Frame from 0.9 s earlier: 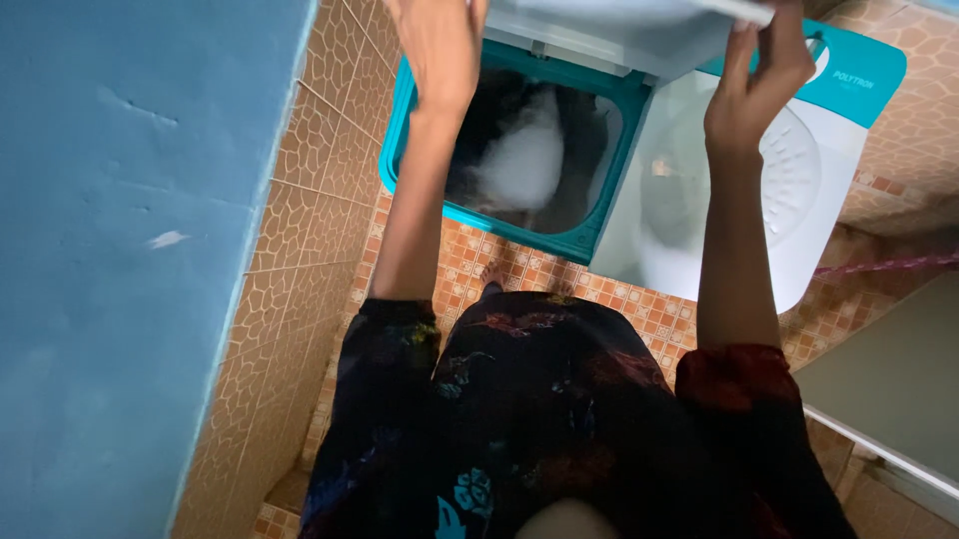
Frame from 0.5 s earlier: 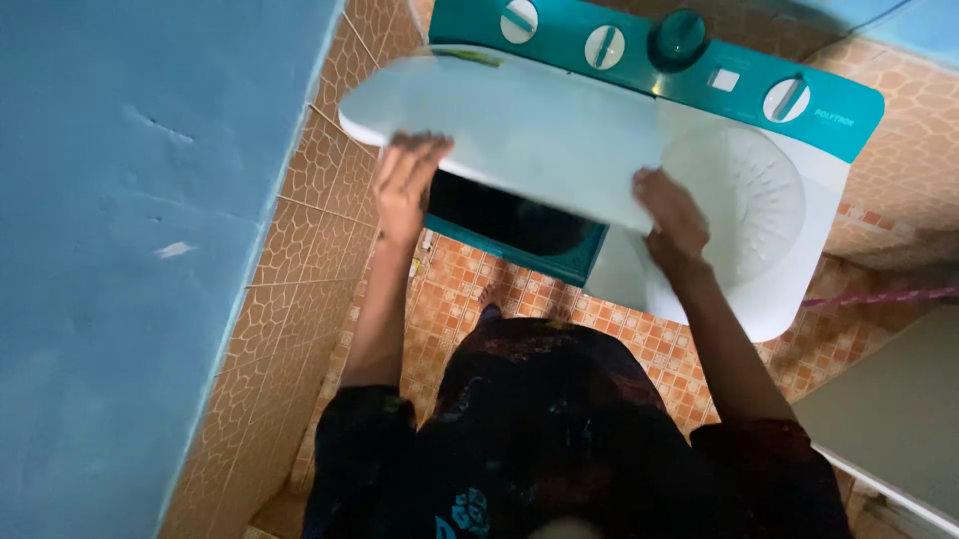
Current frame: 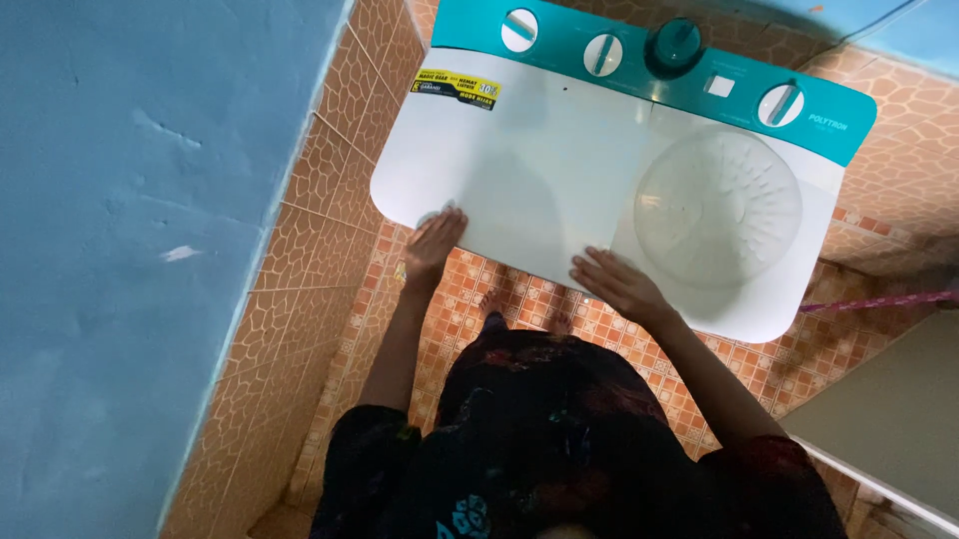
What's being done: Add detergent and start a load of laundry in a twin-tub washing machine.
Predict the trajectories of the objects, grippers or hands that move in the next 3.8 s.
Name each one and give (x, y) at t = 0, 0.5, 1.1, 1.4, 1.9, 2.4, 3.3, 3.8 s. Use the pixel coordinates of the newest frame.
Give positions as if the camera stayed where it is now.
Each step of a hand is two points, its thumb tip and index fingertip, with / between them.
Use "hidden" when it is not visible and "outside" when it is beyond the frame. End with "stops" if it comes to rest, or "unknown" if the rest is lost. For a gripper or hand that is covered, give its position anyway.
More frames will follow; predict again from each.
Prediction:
white washer lid with yellow sticker: (512, 165) (552, 170) (539, 173) stops
white timer knob with teal grip: (518, 30) (518, 30) (518, 30) (518, 30) (518, 30) (538, 32) (543, 47) (543, 47)
left hand: (469, 232)/(462, 209) (475, 243)/(495, 231) (490, 249)/(505, 236) (489, 254)/(514, 245) (534, 162)/(539, 123) (541, 117)/(550, 71) (583, 168)/(594, 119) (580, 232)/(567, 228)
right hand: (588, 284)/(570, 269) (604, 292)/(584, 271) (621, 284)/(602, 264) (603, 219)/(598, 202) (576, 90)/(592, 67) (563, 87)/(575, 83) (593, 167)/(631, 130) (618, 260)/(617, 271)

